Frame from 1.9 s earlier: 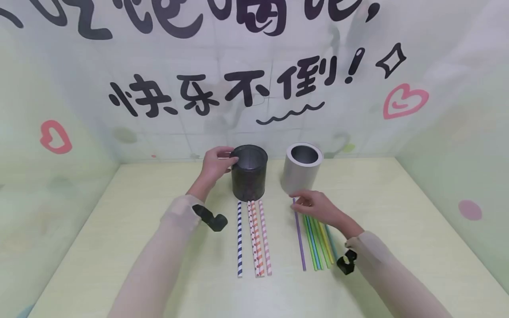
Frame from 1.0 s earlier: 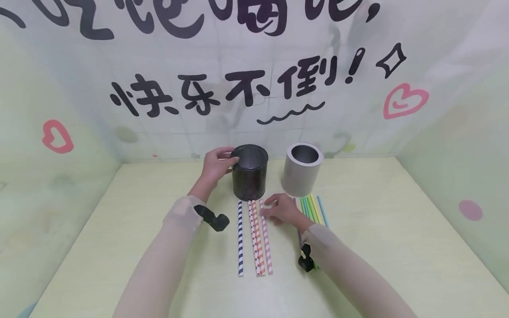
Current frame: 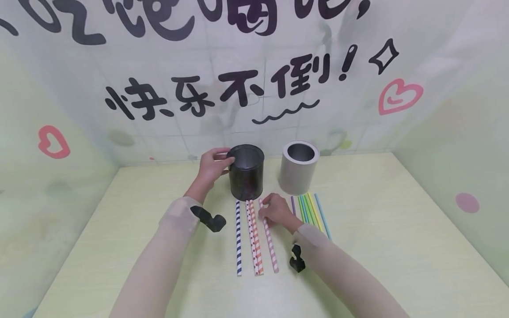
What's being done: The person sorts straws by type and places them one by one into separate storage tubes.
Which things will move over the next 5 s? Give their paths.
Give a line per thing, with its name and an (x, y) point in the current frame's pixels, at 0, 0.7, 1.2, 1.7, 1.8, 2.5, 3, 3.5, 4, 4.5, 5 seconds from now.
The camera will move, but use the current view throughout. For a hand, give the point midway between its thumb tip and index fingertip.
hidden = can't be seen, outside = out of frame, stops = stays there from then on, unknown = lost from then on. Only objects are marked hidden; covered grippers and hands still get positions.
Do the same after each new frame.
pink and white striped paper straw: (269, 235) (270, 209) (266, 169) (260, 126) (258, 120) (245, 144) (240, 153) (238, 155) (238, 155) (241, 154) (242, 153)
right hand: (255, 209) (259, 178) (255, 139) (251, 96) (250, 89) (234, 121) (232, 138) (230, 146) (231, 148) (234, 146) (238, 151)

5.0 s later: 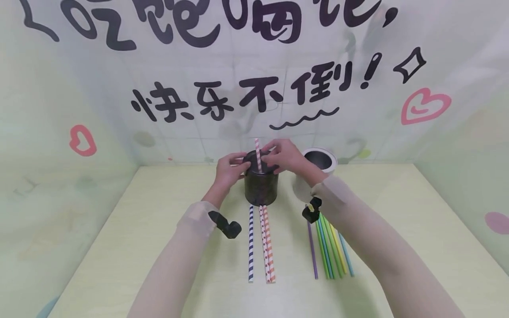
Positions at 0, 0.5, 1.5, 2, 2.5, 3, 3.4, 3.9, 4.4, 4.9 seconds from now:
orange and white striped paper straw: (269, 243) (269, 243) (269, 243) (269, 243) (270, 242) (275, 243) (278, 240) (286, 226) (290, 208) (284, 175)
right hand: (256, 156) (260, 184) (260, 206) (259, 208) (258, 211) (260, 210) (265, 205) (272, 190) (273, 172) (272, 139)

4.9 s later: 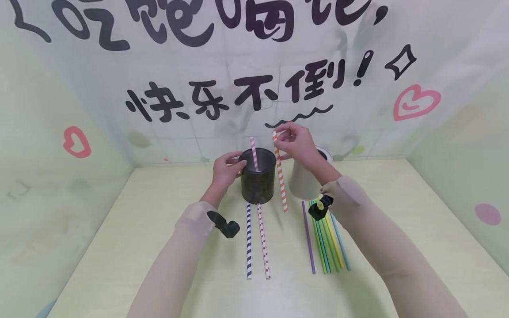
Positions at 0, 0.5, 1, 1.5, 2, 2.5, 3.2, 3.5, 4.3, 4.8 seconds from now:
orange and white striped paper straw: (280, 172) (268, 138) (260, 135) (260, 154) (257, 156) stops
right hand: (267, 137) (257, 103) (254, 100) (253, 131) (250, 141) (249, 141) (253, 141) (254, 150) (256, 187) (253, 200)

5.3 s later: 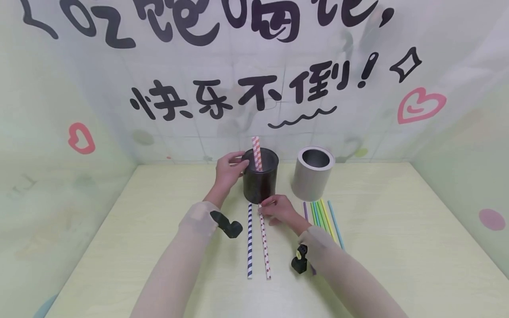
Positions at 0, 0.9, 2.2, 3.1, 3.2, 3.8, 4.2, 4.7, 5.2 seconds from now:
white paper straw with red spots: (265, 241) (266, 240) (271, 233) (278, 189) (280, 177) (276, 141) (270, 127) (268, 135) (266, 153)
right hand: (254, 208) (254, 211) (257, 200) (269, 155) (272, 143) (269, 108) (264, 93) (262, 103) (257, 129)

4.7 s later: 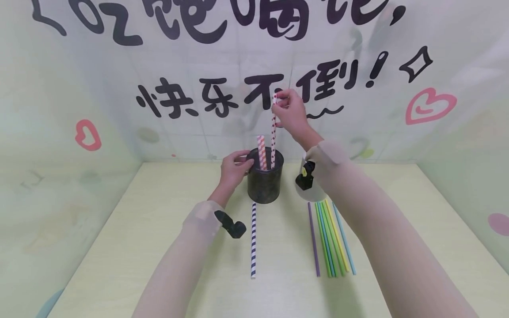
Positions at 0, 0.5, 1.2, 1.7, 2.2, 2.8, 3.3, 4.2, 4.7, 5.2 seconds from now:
white paper straw with red spots: (274, 134) (271, 152) (268, 155) stops
right hand: (268, 102) (263, 128) (261, 142) (261, 143) (271, 149) (267, 181) (258, 195) (249, 207) stops

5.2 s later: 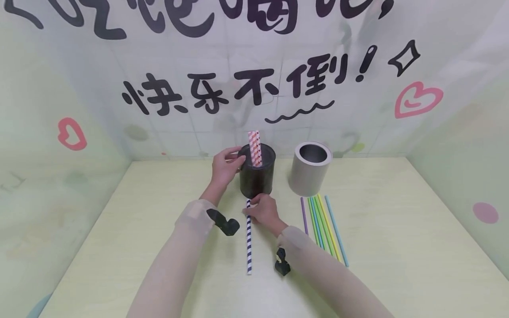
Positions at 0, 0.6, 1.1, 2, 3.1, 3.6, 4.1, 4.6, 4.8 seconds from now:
navy and white striped paper straw: (249, 236) (251, 237) (253, 235) (261, 210) (280, 145) (277, 120) (268, 128) (268, 145) (266, 147)
right hand: (240, 208) (242, 209) (240, 206) (252, 179) (275, 114) (273, 89) (264, 96) (260, 123) (259, 130)

